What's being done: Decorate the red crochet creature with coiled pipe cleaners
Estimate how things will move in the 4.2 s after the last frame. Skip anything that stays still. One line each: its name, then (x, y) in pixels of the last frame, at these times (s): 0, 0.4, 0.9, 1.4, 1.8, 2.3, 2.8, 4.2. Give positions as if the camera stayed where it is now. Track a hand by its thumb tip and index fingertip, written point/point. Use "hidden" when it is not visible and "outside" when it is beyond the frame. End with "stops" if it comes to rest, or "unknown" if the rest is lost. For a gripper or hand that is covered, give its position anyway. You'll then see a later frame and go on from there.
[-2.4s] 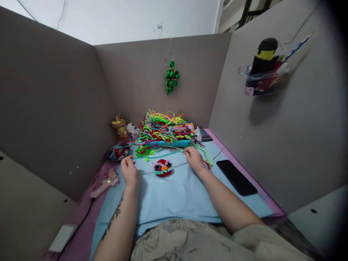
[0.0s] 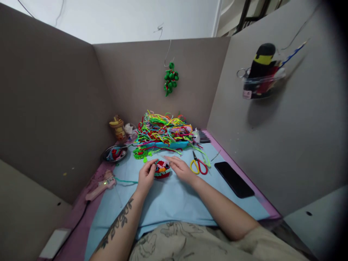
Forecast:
teal pipe cleaner: (132, 183) (138, 183) (155, 173) (155, 173) (140, 187) (142, 185) (141, 186) (164, 168)
thin pale coiling rod: (164, 159) (158, 165) stops
left hand: (155, 165)/(157, 160) (161, 167)/(163, 167) (166, 170)/(167, 171) (164, 169)/(164, 170) (161, 169)/(163, 167) (163, 170)/(164, 166) (162, 170)/(165, 169) (163, 167)/(164, 169)
right hand: (170, 164)/(164, 158) (165, 169)/(162, 165) (168, 168)/(163, 166) (169, 171)/(160, 168) (166, 171)/(161, 166) (165, 169)/(166, 167) (166, 168)/(164, 166) (167, 169)/(163, 170)

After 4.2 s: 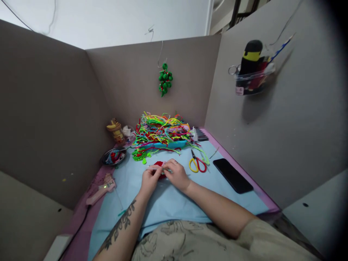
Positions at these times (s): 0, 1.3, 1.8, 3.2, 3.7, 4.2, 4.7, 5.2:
right hand: (165, 169)/(162, 170) (164, 172)/(165, 175) (165, 173)/(166, 177) (165, 169)/(164, 170) (166, 172)/(162, 165) (163, 173)/(160, 174) (165, 169)/(163, 172) (165, 168)/(164, 170)

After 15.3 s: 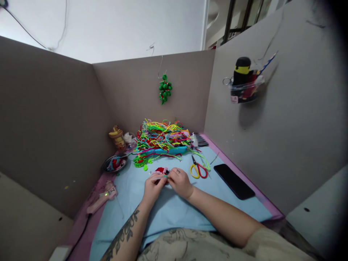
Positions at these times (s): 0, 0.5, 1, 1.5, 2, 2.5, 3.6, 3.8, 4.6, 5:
right hand: (168, 177)/(168, 180) (166, 177)/(163, 176) (168, 175)/(165, 177) (168, 174)/(165, 176) (168, 175)/(166, 176) (169, 177)/(169, 180) (168, 173)/(166, 175) (169, 173)/(166, 174) (169, 176)/(168, 179) (169, 178)/(165, 170)

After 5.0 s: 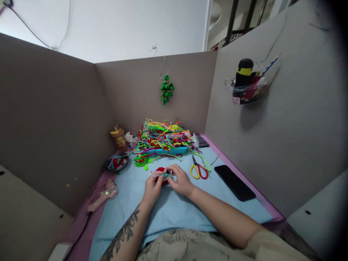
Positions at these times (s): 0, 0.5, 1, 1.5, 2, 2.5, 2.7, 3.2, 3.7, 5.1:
right hand: (170, 178)/(166, 170) (169, 174)/(166, 178) (170, 172)/(167, 173) (171, 174)/(170, 177) (169, 179)/(164, 172) (170, 171)/(171, 178) (171, 170)/(170, 176) (171, 171)/(170, 173) (172, 174)/(171, 177) (170, 172)/(169, 174)

